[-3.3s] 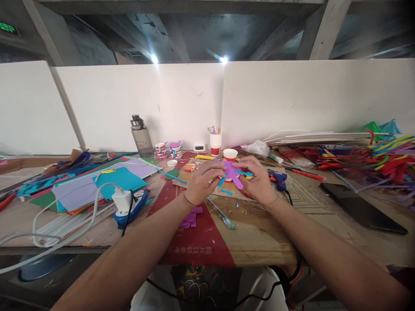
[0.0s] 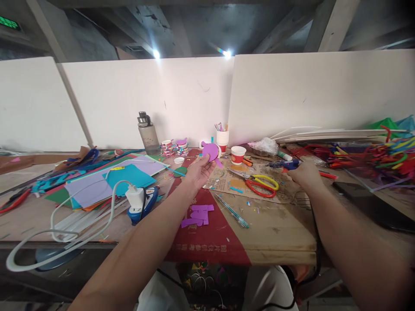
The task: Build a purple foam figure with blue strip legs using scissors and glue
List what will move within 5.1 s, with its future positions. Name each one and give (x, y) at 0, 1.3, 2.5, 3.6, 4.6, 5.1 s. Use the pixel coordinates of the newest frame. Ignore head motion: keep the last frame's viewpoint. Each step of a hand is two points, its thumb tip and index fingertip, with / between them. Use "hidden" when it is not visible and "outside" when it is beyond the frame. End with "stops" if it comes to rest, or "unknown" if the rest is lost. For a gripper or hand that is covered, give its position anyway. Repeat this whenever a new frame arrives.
purple foam and paper cup figure: (211, 152) (196, 148) (210, 146) (222, 157) (218, 163) (217, 164)
blue hot glue gun: (289, 164) (271, 153) (273, 154) (273, 152) (270, 156) (268, 156)
left hand: (210, 155)/(208, 156) (194, 151)/(196, 152) (210, 150)/(204, 151) (221, 162)/(215, 156) (215, 167)/(210, 158) (215, 168)/(211, 160)
right hand: (286, 172)/(290, 170) (261, 164)/(264, 163) (260, 164)/(265, 164) (260, 164)/(264, 164) (260, 169)/(260, 169) (259, 171)/(260, 169)

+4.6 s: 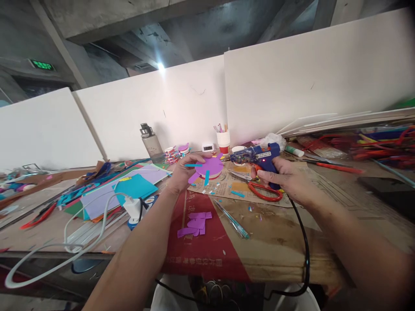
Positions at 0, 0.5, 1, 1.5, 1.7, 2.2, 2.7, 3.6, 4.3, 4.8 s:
purple foam and paper cup figure: (210, 168) (210, 170) (212, 171) (211, 171) (212, 171) (202, 154) (210, 157) (210, 158) (212, 158) (214, 158)
blue hot glue gun: (263, 157) (261, 157) (261, 158) (262, 158) (263, 158) (268, 154) (277, 162) (291, 175) stops
left hand: (206, 174)/(203, 164) (207, 174)/(204, 166) (205, 179)/(204, 167) (207, 177)/(204, 167) (208, 177)/(205, 167) (204, 161)/(200, 158) (210, 164)/(206, 162) (210, 163)/(206, 164) (212, 164)/(208, 164) (214, 164)/(209, 164)
right hand: (254, 172)/(258, 171) (254, 174)/(258, 171) (254, 175)/(255, 169) (254, 173)/(253, 167) (255, 173)/(252, 166) (262, 168)/(264, 166) unknown

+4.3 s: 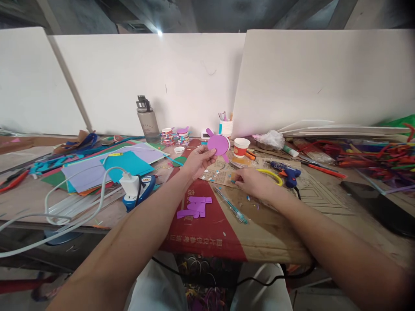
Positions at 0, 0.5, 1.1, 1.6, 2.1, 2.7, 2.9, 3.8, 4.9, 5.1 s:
purple foam and paper cup figure: (218, 144) (219, 145) (222, 148) (222, 148) (222, 149) (224, 151) (224, 154) (226, 166) (226, 146) (229, 148)
blue foam strip: (233, 182) (236, 181) (242, 172) (244, 170) (243, 163) (234, 176) (245, 160) (248, 155) (252, 152) (251, 155)
left hand: (218, 151)/(212, 150) (219, 151)/(213, 151) (222, 154)/(216, 152) (222, 154)/(216, 153) (222, 154)/(217, 153) (223, 157)/(218, 154) (224, 162)/(220, 153) (222, 167)/(222, 160) (225, 153)/(221, 154) (227, 154)/(223, 156)
right hand: (240, 183)/(238, 188) (241, 181)/(240, 185) (243, 173)/(241, 170) (242, 173)/(235, 170) (243, 171)/(238, 166) (239, 172)/(242, 181) (243, 165)/(242, 163) (246, 162)/(240, 162) (242, 159)/(237, 155) (245, 157)/(240, 163)

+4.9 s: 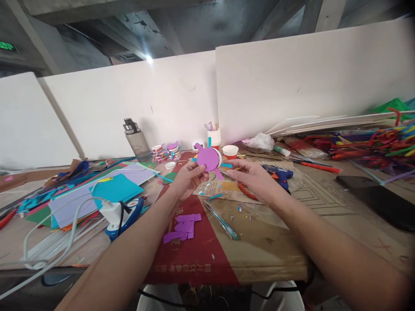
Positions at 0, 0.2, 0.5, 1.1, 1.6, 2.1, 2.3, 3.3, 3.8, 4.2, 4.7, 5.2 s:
purple foam and paper cup figure: (209, 159) (212, 161) (215, 162) (215, 162) (209, 159) (212, 163) (213, 163) (208, 161) (205, 162) (204, 161) (216, 181) (216, 183)
blue hot glue gun: (281, 174) (281, 174) (281, 174) (281, 174) (281, 174) (281, 174) (281, 174) (281, 174) (275, 173) (275, 166) (275, 153) (259, 160)
blue foam strip: (227, 165) (226, 169) (227, 170) (228, 168) (225, 166) (228, 170) (228, 170) (223, 167) (217, 171) (217, 169) hidden hidden
left hand: (208, 167)/(206, 167) (210, 168)/(208, 169) (213, 169)/(211, 170) (214, 168)/(212, 171) (208, 165)/(205, 167) (212, 168)/(208, 170) (212, 168)/(208, 170) (208, 165)/(204, 167) (203, 163)/(199, 165) (200, 164)/(195, 164) (211, 179)/(211, 176) (212, 180)/(211, 178)
right hand: (225, 172)/(221, 166) (227, 169)/(225, 174) (227, 169)/(228, 176) (227, 167)/(229, 173) (227, 166)/(227, 170) (231, 161)/(227, 165) (231, 161)/(227, 163) (246, 156)/(245, 149) (271, 178)/(285, 176) unknown

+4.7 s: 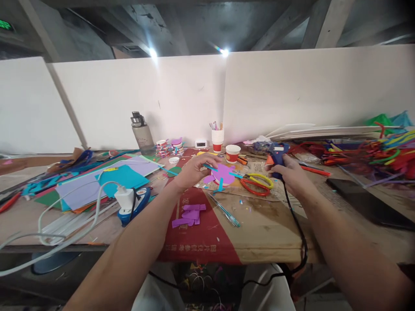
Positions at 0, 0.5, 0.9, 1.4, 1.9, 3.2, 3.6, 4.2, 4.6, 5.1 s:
purple foam and paper cup figure: (222, 175) (223, 176) (221, 176) (221, 176) (221, 176) (219, 160) (216, 156) (219, 166) (219, 173) (218, 174)
blue hot glue gun: (276, 153) (265, 156) (262, 158) (261, 159) (261, 159) hidden (286, 174) stops
blue foam strip: (219, 190) (219, 190) (219, 190) (219, 190) (219, 190) (219, 190) (219, 190) (228, 172) (235, 157) (227, 164)
left hand: (217, 172)/(218, 170) (219, 173)/(219, 171) (218, 173)/(217, 169) (216, 172)/(218, 170) (215, 171)/(217, 171) (215, 164)/(212, 157) (212, 163)/(207, 153) (215, 166)/(212, 161) (216, 172)/(213, 165) (214, 173)/(213, 167)
right hand: (270, 167)/(271, 162) (259, 172)/(255, 162) (258, 173)/(255, 164) stops

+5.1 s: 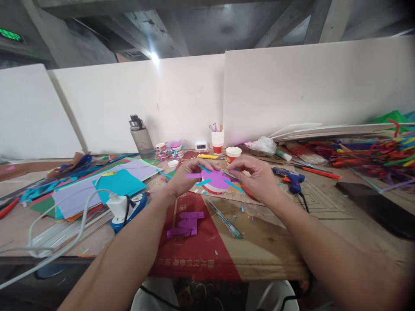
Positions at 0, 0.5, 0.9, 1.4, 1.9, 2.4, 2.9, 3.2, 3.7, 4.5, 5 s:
purple foam and paper cup figure: (216, 181) (215, 181) (214, 181) (214, 180) (212, 155) (216, 156) (215, 155) (214, 155) stops
blue foam strip: (226, 169) (223, 172) (226, 167) (230, 161) (233, 155) (233, 157) (231, 152) (231, 151) stops
left hand: (211, 180)/(211, 172) (212, 178)/(211, 172) (212, 176)/(211, 171) (212, 175)/(211, 170) (211, 165)/(209, 161) (213, 164)/(212, 165) (213, 163)/(213, 164) (213, 163)/(214, 164) (214, 162)/(213, 164) (213, 161)/(211, 164) (213, 160)/(207, 160)
right hand: (228, 171)/(227, 172) (227, 174)/(223, 175) (227, 174)/(223, 175) (226, 174)/(221, 177) (234, 162)/(226, 158) (235, 159)/(231, 161) (236, 158)/(229, 158) (235, 158)/(228, 160) (232, 161)/(227, 160) (228, 165)/(226, 163) (230, 164)/(228, 157)

